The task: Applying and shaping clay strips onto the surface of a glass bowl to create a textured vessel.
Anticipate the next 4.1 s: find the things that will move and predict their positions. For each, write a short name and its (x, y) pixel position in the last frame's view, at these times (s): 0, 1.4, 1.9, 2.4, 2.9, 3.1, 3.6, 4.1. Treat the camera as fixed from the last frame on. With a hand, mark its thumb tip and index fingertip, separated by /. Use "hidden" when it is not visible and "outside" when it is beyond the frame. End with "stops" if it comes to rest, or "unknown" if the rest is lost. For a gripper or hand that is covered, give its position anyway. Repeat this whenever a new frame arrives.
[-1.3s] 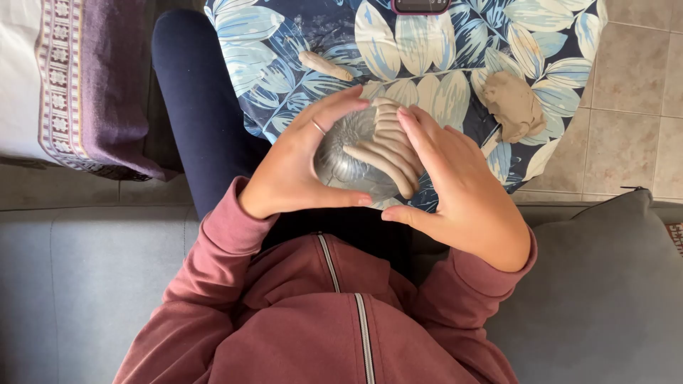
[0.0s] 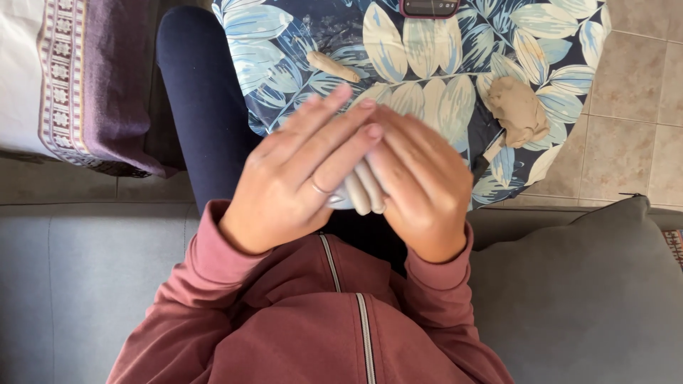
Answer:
glass bowl with clay strips: (355, 176) (338, 166) (339, 169) (349, 170) (344, 174) (350, 172) (350, 178) (364, 158)
left hand: (358, 158)/(376, 120) (323, 157)/(317, 137) (319, 165)/(320, 153) (339, 171)/(331, 146) (350, 179)/(355, 146) (334, 185)/(334, 169) (348, 179)/(361, 180) (338, 175)/(373, 162)
right hand: (360, 143)/(362, 128) (347, 163)/(359, 123) (341, 159)/(348, 118) (344, 150)/(363, 105) (342, 156)/(354, 107) (345, 154)/(366, 124) (360, 171)/(354, 161) (384, 146)/(385, 135)

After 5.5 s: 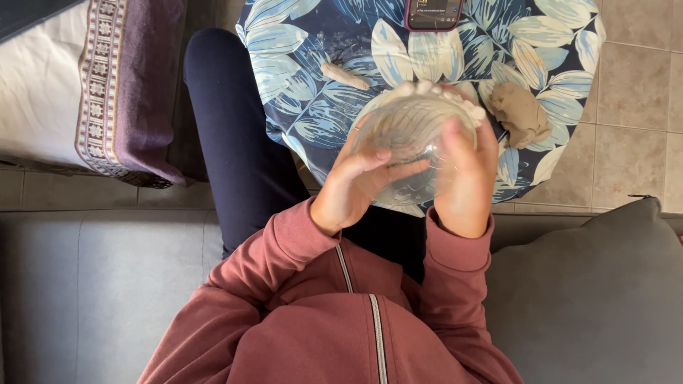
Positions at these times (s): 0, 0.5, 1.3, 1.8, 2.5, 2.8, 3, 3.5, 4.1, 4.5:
glass bowl with clay strips: (412, 145) (422, 150) (397, 161) (388, 143) (404, 115) (403, 110) (405, 98) (405, 98) (399, 116) (403, 115)
left hand: (384, 157)/(399, 95) (394, 180)/(398, 116) (392, 170)/(402, 119) (370, 148)/(387, 125) (372, 130)/(375, 86) (374, 136)/(356, 73) (354, 130)/(343, 75) (348, 125)/(353, 78) (361, 149)/(380, 82) (362, 147)/(368, 66)
right hand: (450, 128)/(450, 92) (466, 129)/(458, 115) (397, 155)/(405, 128) (399, 160)/(406, 125) (434, 123)/(441, 90) (437, 137)/(479, 85) (458, 134)/(484, 83) (479, 133)/(473, 91) (431, 129)/(434, 83) (432, 127)/(440, 81)

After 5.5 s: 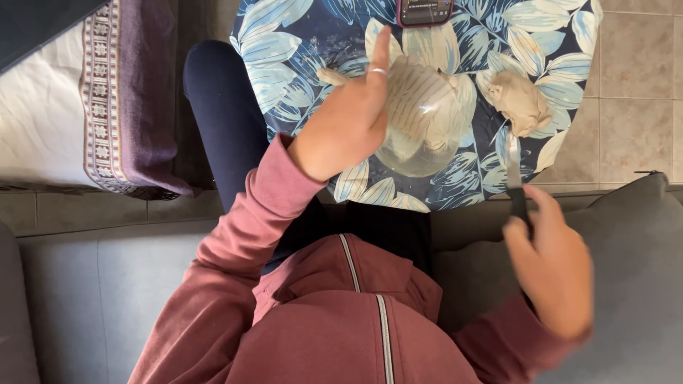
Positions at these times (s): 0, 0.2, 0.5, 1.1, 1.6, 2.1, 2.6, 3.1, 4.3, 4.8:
glass bowl with clay strips: (414, 117) (418, 109) (435, 115) (458, 114) (443, 142) (431, 144) (440, 140) (431, 148) (444, 135) (445, 132)
black-handled knife: (516, 192) (549, 220) (580, 190) (536, 146) (443, 194) (429, 194) (460, 186) (439, 173) (436, 166) (435, 161)
left hand: (370, 101)/(381, 30) (369, 101)/(381, 33) (419, 156)/(419, 118) (467, 173)/(441, 177) (443, 196)/(425, 202) (436, 195)/(425, 201) (436, 185)/(422, 194) (433, 194)/(417, 203) (432, 182)/(416, 188) (432, 183)/(413, 185)
right hand: (516, 227)/(529, 191) (563, 267)/(568, 229) (576, 226)/(589, 188) (541, 186)/(548, 150) (462, 235)/(456, 197) (450, 240)/(441, 199) (477, 223)/(472, 192) (461, 202)/(450, 176) (457, 203)/(446, 169) (459, 196)/(446, 163)

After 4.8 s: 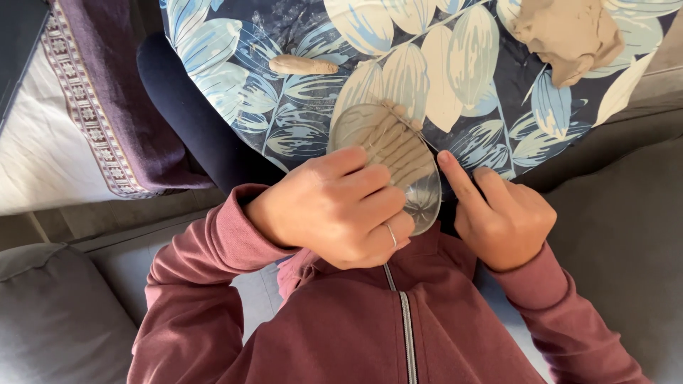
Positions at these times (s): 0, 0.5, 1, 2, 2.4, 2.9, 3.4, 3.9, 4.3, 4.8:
glass bowl with clay strips: (386, 165) (368, 152) (328, 170) (353, 188) (349, 197) (333, 206) (333, 211) (365, 179) (371, 176) (375, 183)
black-handled knife: (432, 148) (476, 92) (435, 163) stops
left hand: (406, 208)/(376, 219) (351, 183)/(330, 184) (251, 147)/(275, 151) (312, 136)/(316, 120) (289, 130)/(312, 120) (268, 139)/(298, 134) (237, 158)/(277, 166) (374, 243)/(375, 193) (377, 204)/(378, 176) (367, 203)/(378, 184)
right hand: (476, 183)/(448, 147) (472, 137)/(473, 103) (386, 226)/(368, 162) (339, 275)/(322, 203) (346, 318)/(303, 198) (437, 346)/(298, 184) (368, 274)/(369, 221) (366, 192)/(395, 177) (369, 203)/(355, 148) (444, 203)/(402, 174)

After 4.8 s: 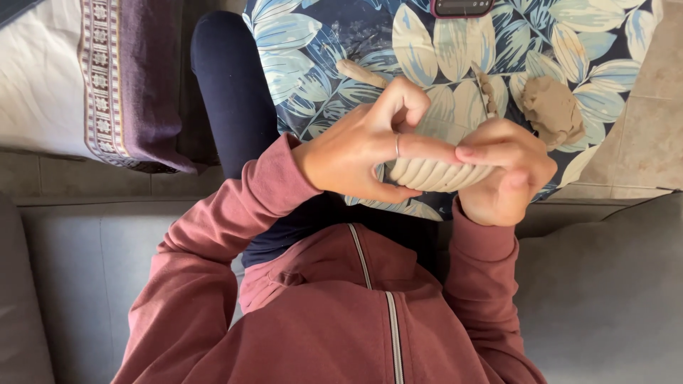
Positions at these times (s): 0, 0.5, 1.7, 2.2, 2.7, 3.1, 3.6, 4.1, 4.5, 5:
glass bowl with clay strips: (440, 160) (447, 160) (425, 128) (428, 126) (439, 123) (433, 125) (432, 136) stops
left hand: (408, 185)/(448, 159) (418, 208)/(452, 100) (408, 122)/(432, 62) (391, 106)/(404, 33) (450, 138)/(438, 59) (440, 136)/(443, 75) (438, 134)/(441, 77) (438, 135)/(440, 76) (439, 137)/(439, 80) (434, 136)/(432, 83)
right hand: (516, 175)/(463, 158) (542, 102)/(482, 117) (500, 77)/(456, 80) (486, 106)/(486, 57) (455, 115)/(499, 61) (452, 113)/(457, 76) (449, 113)/(452, 81) (450, 112)/(452, 83) (570, 106)/(577, 49) outside

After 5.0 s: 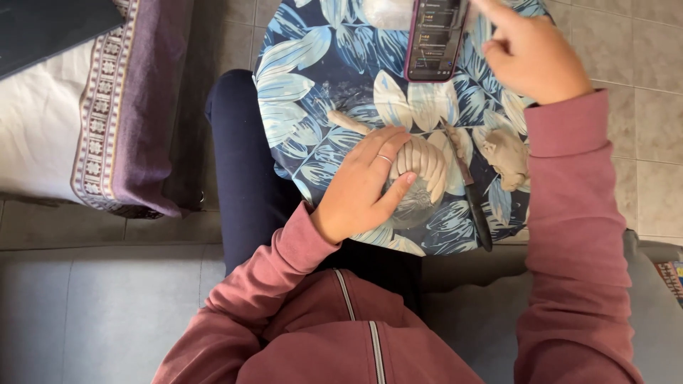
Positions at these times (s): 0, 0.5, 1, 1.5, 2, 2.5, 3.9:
right hand: (494, 48)/outside (462, 92)/(427, 64) (442, 115)/(404, 79) (434, 121)/(422, 76) (433, 104)/(433, 46) (461, 87)/(472, 48) (426, 95)/(425, 39)

